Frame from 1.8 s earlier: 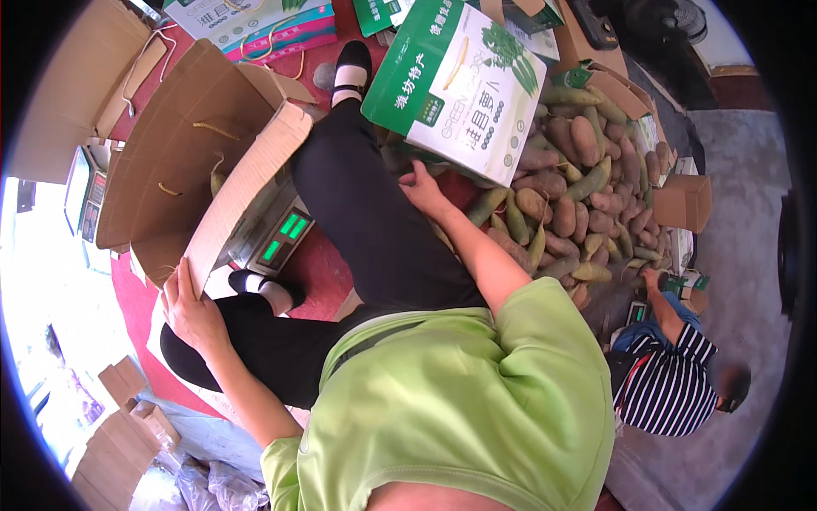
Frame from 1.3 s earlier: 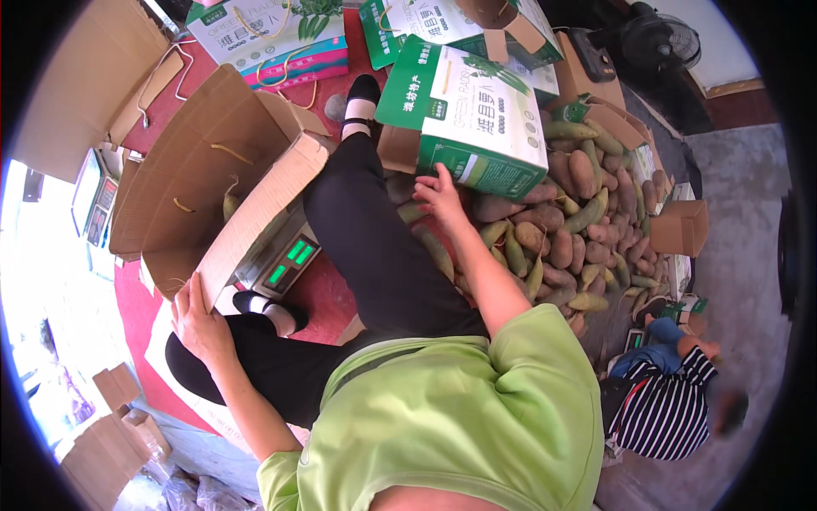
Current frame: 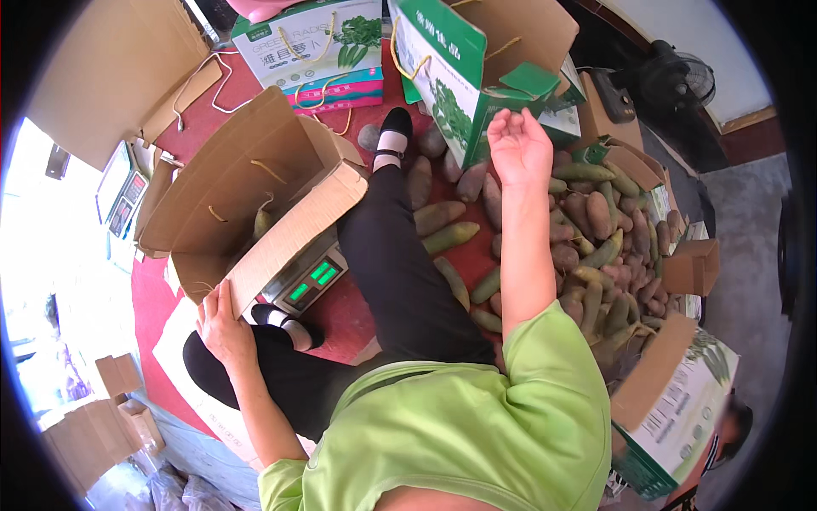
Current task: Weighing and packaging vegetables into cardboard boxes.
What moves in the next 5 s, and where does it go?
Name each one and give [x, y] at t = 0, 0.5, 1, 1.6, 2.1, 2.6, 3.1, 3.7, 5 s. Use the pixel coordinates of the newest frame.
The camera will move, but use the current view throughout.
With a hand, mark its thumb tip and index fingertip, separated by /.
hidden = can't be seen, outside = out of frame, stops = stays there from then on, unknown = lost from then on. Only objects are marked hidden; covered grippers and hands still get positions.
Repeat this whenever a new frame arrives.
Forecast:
green and white radish gift box: [483, 70] [451, 56] [439, 121] stops
gift box with brown cardboard flaps: [253, 204] [257, 204] [261, 208] [256, 211] [255, 205] [256, 211] [253, 212] [260, 220] [257, 226]
dull green radish: hidden hidden [582, 312] [582, 312] [582, 312] [582, 312] [590, 298] [578, 277] [273, 197]
right hand: [525, 112]/[522, 116] [503, 67]/[479, 61] [451, 267]/[449, 264] [496, 320]/[504, 307] [532, 268]/[542, 261] [526, 274]/[537, 264] [581, 299]/[602, 291] [564, 282]/[586, 273] [489, 177]/[495, 164]

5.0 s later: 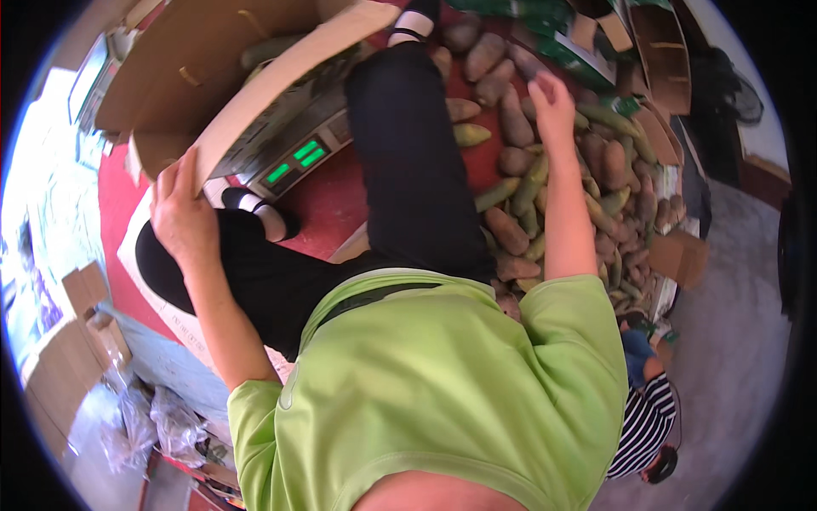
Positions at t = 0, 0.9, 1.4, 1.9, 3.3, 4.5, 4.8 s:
reddish-brown radish: [507, 230] [507, 230] [501, 225] [507, 220] [222, 110] stops
right hand: [530, 83]/[537, 74] [506, 239]/[528, 232] [501, 245]/[526, 230] [511, 232]/[533, 215] [532, 138]/[537, 129] [526, 180]/[545, 178] [520, 177]/[541, 176]

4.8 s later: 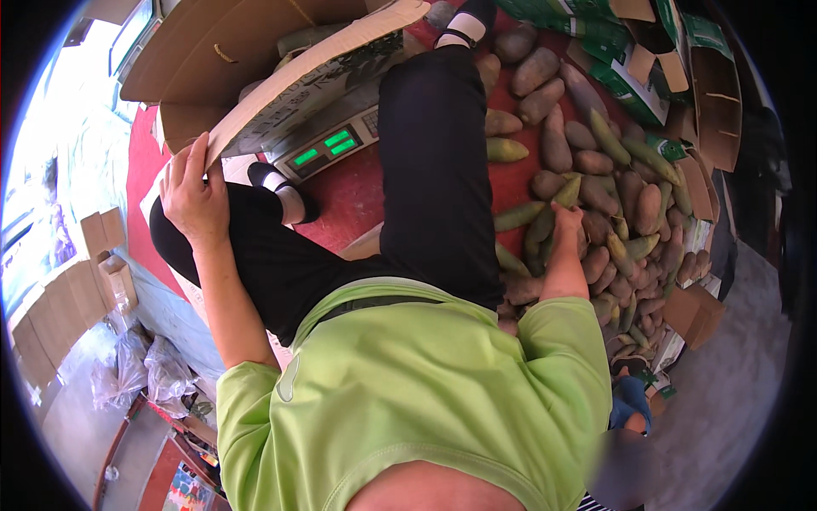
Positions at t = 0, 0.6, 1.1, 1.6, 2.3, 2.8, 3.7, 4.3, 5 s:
gift box with brown cardboard flaps: [274, 70] [260, 63] [239, 76] [233, 90] [252, 88] [246, 59] [194, 55] [150, 109] [117, 285]
tapered green radish: [560, 202] [552, 152] outside [301, 46] stops
left hand: [211, 155]/[206, 133] [215, 159]/[212, 135] [220, 157]/[216, 134] [217, 156]/[215, 133] [215, 155]/[213, 131] [219, 155]/[216, 129] [216, 142]/[213, 140] [180, 140]/[176, 144] [162, 330]/[162, 332]
right hand: [551, 204]/[573, 206] [535, 174]/[556, 162] outside [515, 84]/[521, 67] [499, 233]/[503, 227] [508, 156]/[511, 145] outside outside [124, 205]/[126, 193]

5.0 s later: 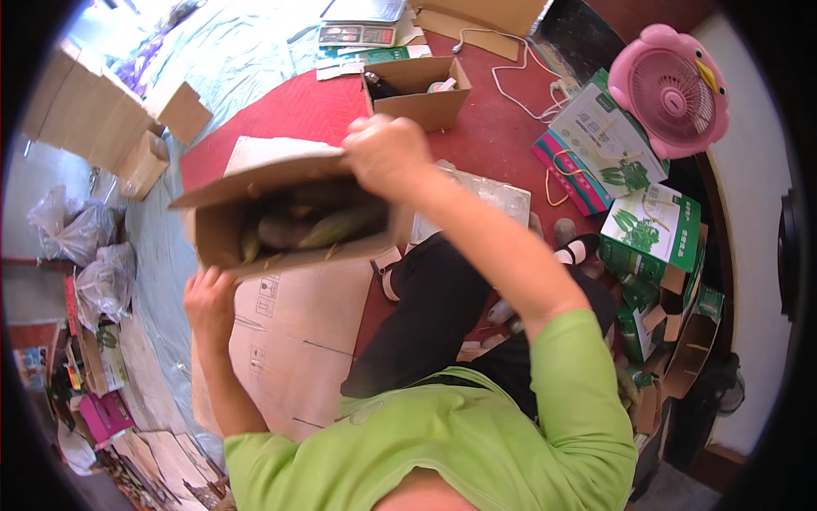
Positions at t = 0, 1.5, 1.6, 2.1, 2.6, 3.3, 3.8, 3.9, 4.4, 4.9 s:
green and white radish gift box: [648, 236] [648, 236] [648, 236] [654, 237] [656, 239] [665, 295] [654, 224] [623, 184] [513, 191] [515, 200]
gift box with brown cardboard flaps: [300, 215] [369, 313] [369, 313] [369, 313] [369, 313] [369, 313] hidden hidden hidden hidden
left hand: [233, 280]/[230, 282] [517, 244]/[524, 240] [518, 249]/[523, 245] [498, 243]/[501, 239] [499, 241]/[501, 238] [500, 242]/[500, 240] [493, 239]/[492, 236] [492, 239]/[492, 236] [492, 238]/[492, 232] [485, 209]/[511, 183]
right hand: [350, 158]/[361, 153] [627, 271]/[623, 271] [630, 285]/[626, 285] [646, 278]/[657, 280] [649, 258]/[650, 260] [688, 321]/[685, 328] [700, 267]/[703, 269] [676, 240]/[680, 239] [584, 259]/[584, 245] [601, 267]/[600, 257]

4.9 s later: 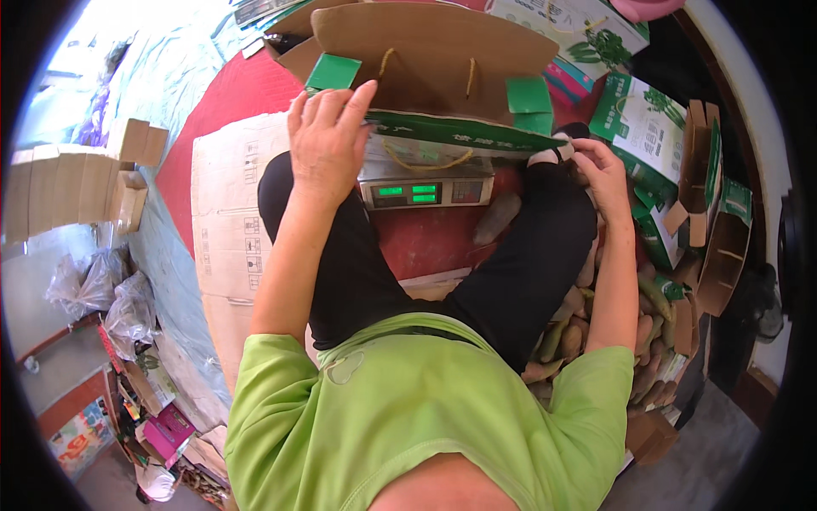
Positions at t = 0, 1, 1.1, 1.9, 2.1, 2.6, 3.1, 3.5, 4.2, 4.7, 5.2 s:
green and white radish gift box: [431, 102] [460, 110] [459, 109] [453, 112] [454, 117] [446, 118] [441, 114] [455, 122] [453, 119] [448, 117] [457, 121]
green radish with long root: hidden [547, 308] [547, 308] [547, 291] [569, 285] [648, 141] [500, 123] hidden hidden hidden hidden
thick green radish: hidden hidden hidden hidden hidden hidden hidden hidden [507, 334] [558, 292] [653, 187]
left hand: [364, 126]/[373, 86] [349, 137]/[348, 120] [349, 137]/[348, 122] [356, 137]/[355, 128] [363, 139]/[363, 131] [372, 139]/[370, 132] [372, 138]/[370, 131] [368, 135]/[364, 127] [360, 128]/[353, 117] [355, 133]/[350, 124] [372, 130]/[369, 122]
right hand: [576, 156]/[572, 144] [505, 291]/[508, 286] [507, 292]/[511, 285] [545, 296]/[551, 287] [567, 281]/[582, 274] [663, 154]/[678, 139] [497, 107]/[501, 85] [605, 199]/[607, 188] [511, 310]/[517, 316] [531, 287]/[539, 282] [645, 205]/[678, 193]

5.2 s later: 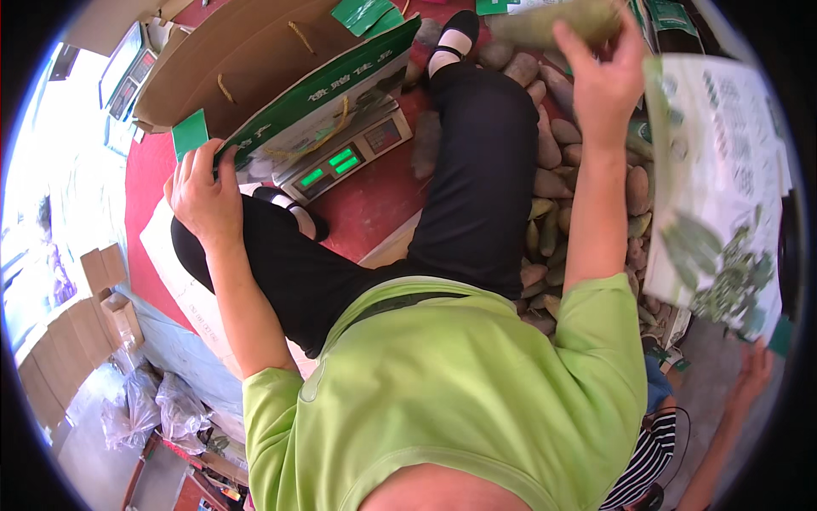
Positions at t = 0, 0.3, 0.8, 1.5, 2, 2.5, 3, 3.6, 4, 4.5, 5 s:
green and white radish gift box: [291, 87] [287, 86] [289, 89] [294, 91] [286, 94] [289, 93] [280, 90] [292, 81] [305, 73] [308, 77] [300, 78]
thick green radish: [555, 26] [321, 23] hidden hidden hidden hidden hidden hidden hidden hidden hidden
brownish radish: hidden hidden hidden [521, 281] [525, 280] [539, 229] outside [284, 82] hidden hidden hidden
right hand: [557, 49]/[590, 19] outside [521, 97]/[524, 87] [513, 286]/[516, 262] [525, 291]/[523, 260] [528, 232]/[539, 214] [473, 3]/outside [519, 85]/[523, 71] [555, 213]/[562, 205] [519, 227]/[528, 221] [598, 237]/[624, 247]

